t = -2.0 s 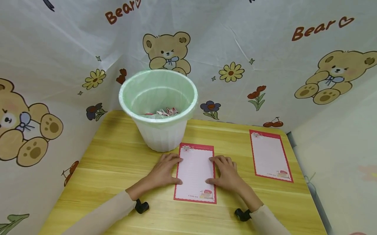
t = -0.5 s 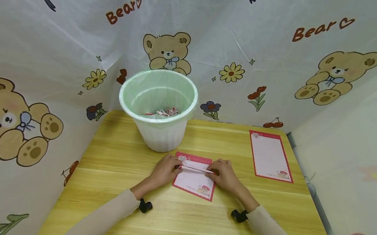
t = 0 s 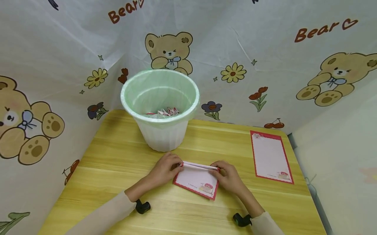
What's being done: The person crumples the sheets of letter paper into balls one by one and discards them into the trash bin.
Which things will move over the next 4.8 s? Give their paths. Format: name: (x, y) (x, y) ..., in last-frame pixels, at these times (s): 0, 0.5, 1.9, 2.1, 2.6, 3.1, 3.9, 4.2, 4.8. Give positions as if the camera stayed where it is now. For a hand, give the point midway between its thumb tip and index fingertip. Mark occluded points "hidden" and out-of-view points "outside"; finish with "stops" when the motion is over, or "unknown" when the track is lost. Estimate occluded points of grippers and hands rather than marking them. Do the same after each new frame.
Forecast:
red-bordered pink letter paper: (197, 177) (198, 176) (198, 170) (198, 170) (198, 172) (198, 170) stops
left hand: (185, 170) (186, 166) (195, 164) stops
right hand: (211, 172) (215, 170) (206, 164) (206, 164) (206, 166) stops

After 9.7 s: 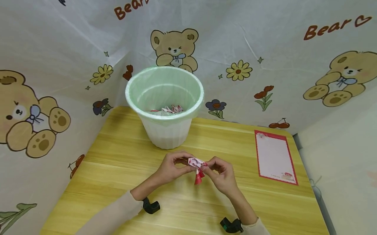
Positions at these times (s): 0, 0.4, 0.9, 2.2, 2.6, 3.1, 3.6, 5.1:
right hand: (206, 170) (202, 171) (200, 169) (204, 170) (203, 171) (202, 166) (201, 163) (203, 160)

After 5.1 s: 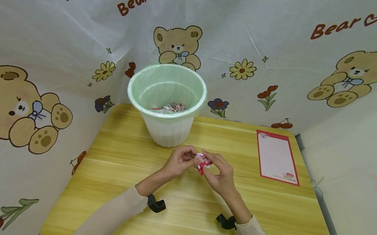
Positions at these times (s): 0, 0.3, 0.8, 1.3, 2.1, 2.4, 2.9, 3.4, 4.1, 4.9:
red-bordered pink letter paper: (203, 162) (203, 162) (201, 163) (202, 167) (197, 165) (198, 167) (199, 164) (198, 165) (187, 163) (180, 164)
left hand: (203, 160) (202, 162) (201, 165) (202, 167) (197, 161) (200, 166) (200, 165) (200, 167) (189, 163) (181, 164)
right hand: (205, 160) (205, 160) (205, 164) (206, 169) (203, 166) (203, 169) (203, 164) (205, 165) (213, 145) (210, 92)

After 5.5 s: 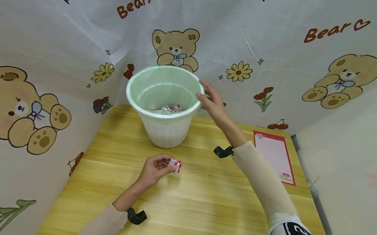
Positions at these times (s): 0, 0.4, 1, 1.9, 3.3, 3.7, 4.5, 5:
red-bordered pink letter paper: (175, 166) (172, 163) (164, 156) (155, 140) (153, 110) (150, 100) (154, 91) (158, 86)
left hand: (177, 165) (174, 162) (166, 156) (157, 140) (155, 109) (154, 98) (159, 92) (160, 87)

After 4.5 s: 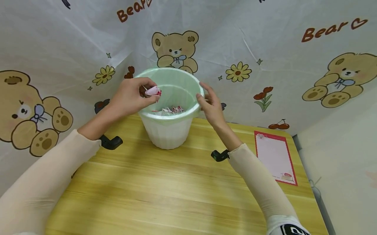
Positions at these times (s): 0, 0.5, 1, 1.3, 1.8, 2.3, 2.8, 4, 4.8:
red-bordered pink letter paper: (154, 92) (158, 87) (162, 110) stops
red-bordered pink letter paper: (274, 157) (274, 157) (274, 157) (274, 157) (274, 157) (274, 157) (274, 157) (274, 158) (238, 161)
left hand: (159, 93) (160, 88) (158, 88) (158, 88) (150, 87) (139, 95) (131, 116) (160, 159) (175, 169)
right hand: (201, 88) (202, 88) (202, 88) (202, 88) (209, 91) (229, 105) (248, 131) (277, 162) (239, 168)

